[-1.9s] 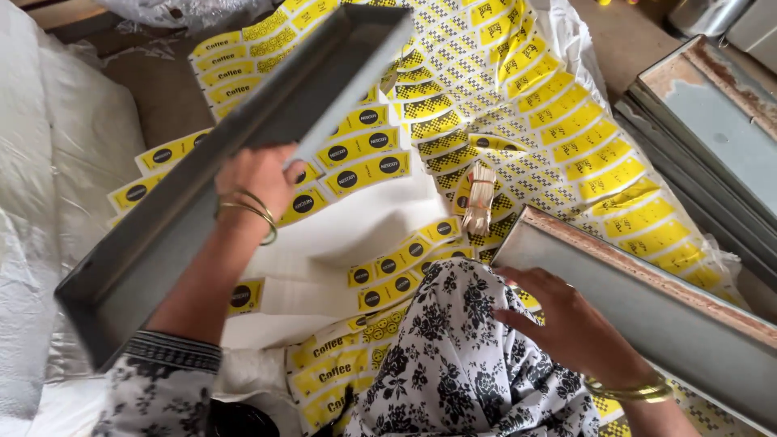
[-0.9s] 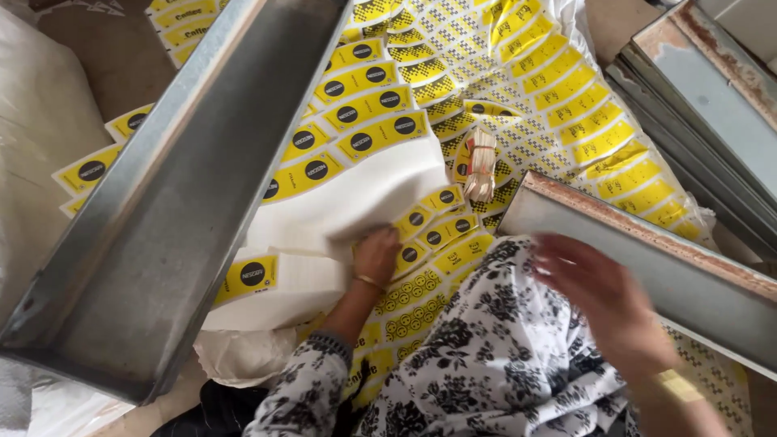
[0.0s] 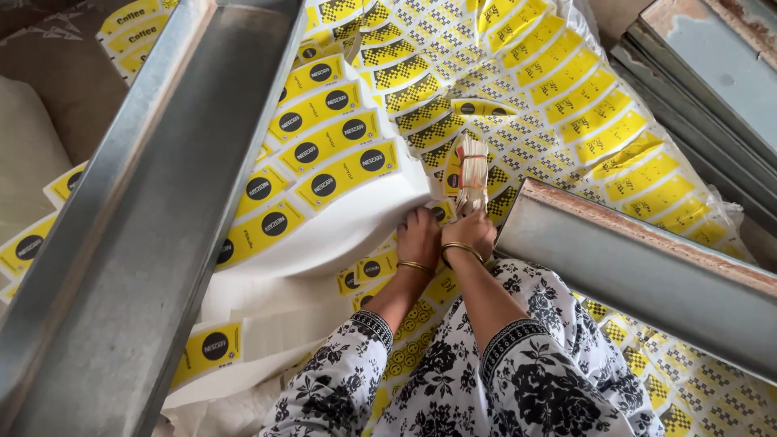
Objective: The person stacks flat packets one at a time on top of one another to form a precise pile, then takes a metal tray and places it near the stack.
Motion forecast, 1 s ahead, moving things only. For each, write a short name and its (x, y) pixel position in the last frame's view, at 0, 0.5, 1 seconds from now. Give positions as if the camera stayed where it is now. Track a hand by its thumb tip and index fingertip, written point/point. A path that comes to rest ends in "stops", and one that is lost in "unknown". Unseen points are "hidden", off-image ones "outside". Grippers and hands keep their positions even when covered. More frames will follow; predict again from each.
small pile of yellow Nescafe sleeves: (395, 252) (419, 244) (407, 249)
left hand: (431, 228)/(426, 216) (420, 260)/(409, 238) (392, 280)/(382, 263)
right hand: (454, 225)/(475, 220) (445, 227)/(482, 221) (438, 219)/(467, 217)

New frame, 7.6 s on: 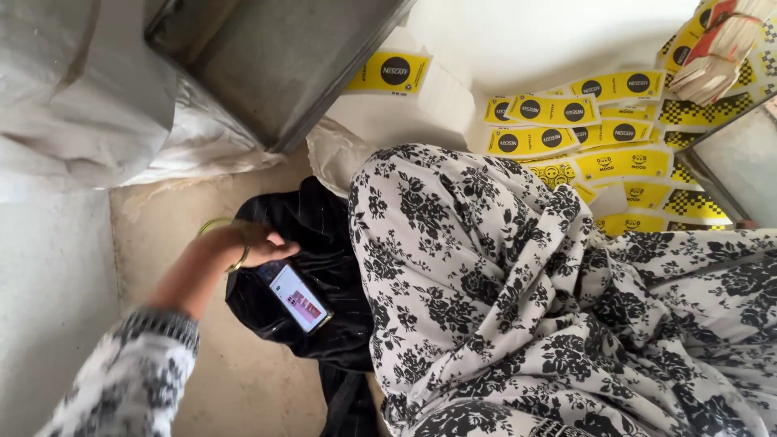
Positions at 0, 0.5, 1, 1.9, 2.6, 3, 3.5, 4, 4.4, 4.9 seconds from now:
long metal tray with rusty rim: (743, 164) (743, 164) (743, 164) outside outside outside outside outside outside outside
left hand: (298, 251)/(281, 248) (316, 309)/(246, 291) (275, 282)/(236, 254) (682, 233)/(697, 225) (737, 289)/(726, 283) outside outside (755, 236)/(748, 244) (772, 264)/outside (762, 279)/(769, 263)

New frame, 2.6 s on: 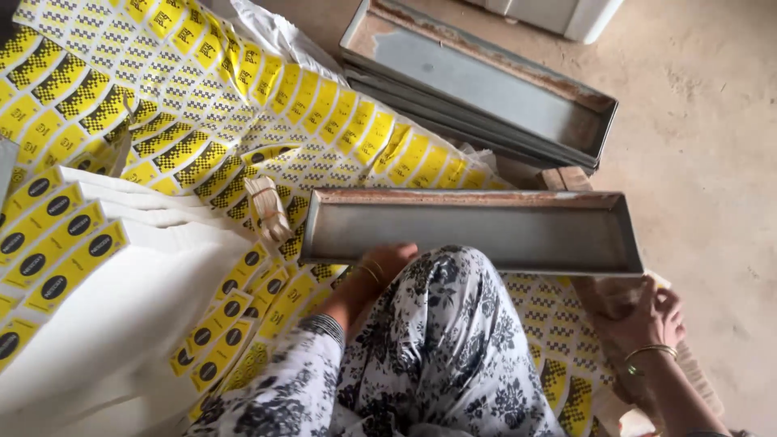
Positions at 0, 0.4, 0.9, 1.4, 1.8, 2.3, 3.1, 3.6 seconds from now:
long metal tray with rusty rim: (467, 233) (442, 172) (395, 157) (394, 186) (399, 176) (403, 197) (316, 200) (316, 200)
long brown bundle of stacked paper: (625, 303) (615, 283) (525, 226) (487, 181) (507, 192) (389, 121) stops
small pile of yellow Nescafe sleeves: (221, 316) (221, 316) (221, 316) (221, 316) (221, 316) (221, 316) (222, 298) (228, 302)
left hand: (416, 256)/(413, 255) (400, 229)/(396, 229) (337, 237)/(333, 241) (356, 253)/(359, 261) (382, 254)/(387, 248) (391, 265)/(388, 249) (208, 336)/(206, 334) (219, 324)/(212, 326)
right hand: (590, 318)/(651, 276) (593, 321)/(643, 270) (482, 242)/(508, 184) (469, 206)/(490, 163) (491, 219)/(523, 178) (494, 176)/(503, 157) (277, 239)/(282, 227) (243, 244)/(261, 232)

